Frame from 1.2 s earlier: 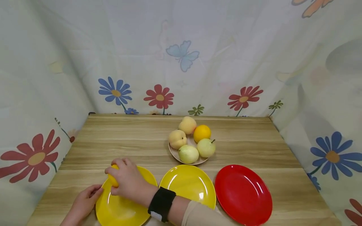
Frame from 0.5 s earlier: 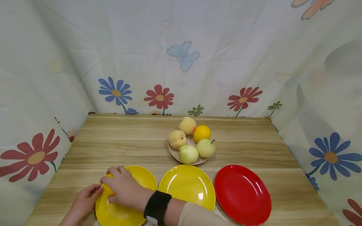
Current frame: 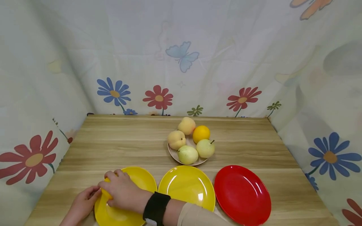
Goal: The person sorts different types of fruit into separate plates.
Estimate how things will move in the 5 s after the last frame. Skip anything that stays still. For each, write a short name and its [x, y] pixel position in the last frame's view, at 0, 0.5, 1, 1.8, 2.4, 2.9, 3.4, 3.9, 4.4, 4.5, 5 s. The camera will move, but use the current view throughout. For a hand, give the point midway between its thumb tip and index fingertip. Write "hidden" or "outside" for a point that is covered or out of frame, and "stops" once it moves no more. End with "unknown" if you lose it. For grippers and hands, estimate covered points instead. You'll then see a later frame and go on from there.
right hand: [107, 194] [108, 195] [108, 196] [107, 196] [106, 198] [107, 197] [127, 163] [154, 137] [174, 127] [177, 126] [194, 122]

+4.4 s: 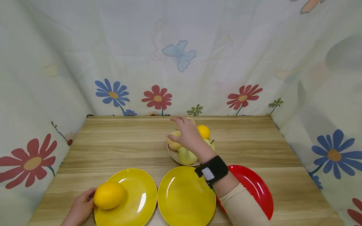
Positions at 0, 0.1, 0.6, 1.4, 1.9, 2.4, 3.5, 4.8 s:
right hand: [173, 127] [176, 126] [193, 122] [205, 123] [203, 124] [200, 124] [197, 129] [200, 127]

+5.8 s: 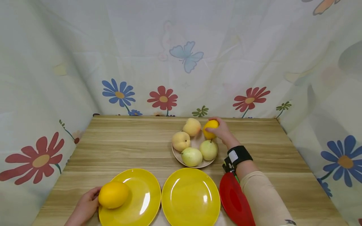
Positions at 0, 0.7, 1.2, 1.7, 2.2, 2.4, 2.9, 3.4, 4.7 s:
yellow lemon: [211, 129] [212, 123] [203, 118] [185, 125] [163, 143] [157, 150] [145, 168] [141, 175] [139, 185]
right hand: [210, 124] [210, 118] [199, 115] [180, 125] [159, 144] [153, 151] [142, 170] [138, 177] [135, 190]

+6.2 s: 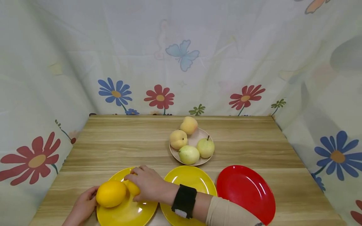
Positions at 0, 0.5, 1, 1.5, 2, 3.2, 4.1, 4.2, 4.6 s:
right hand: [132, 187] [139, 158] [157, 132] [173, 118] [181, 115] [185, 117] stops

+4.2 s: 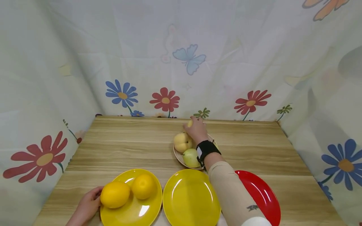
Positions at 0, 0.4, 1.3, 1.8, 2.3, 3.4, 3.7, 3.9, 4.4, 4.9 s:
left hand: [111, 188] [111, 189] [111, 189] [110, 184] [109, 175] [158, 163] [177, 173] [181, 179] [176, 177] [175, 179]

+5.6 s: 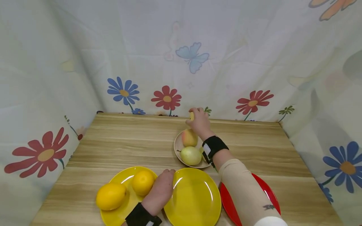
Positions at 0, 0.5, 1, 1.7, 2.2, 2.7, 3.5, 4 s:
pale yellow peach: [195, 117] [199, 117] [200, 121] [196, 133] [194, 144] [193, 159] [190, 177] [190, 179]
right hand: [191, 116] [196, 115] [197, 117] [193, 129] [192, 140] [190, 157] [188, 176] [187, 178]

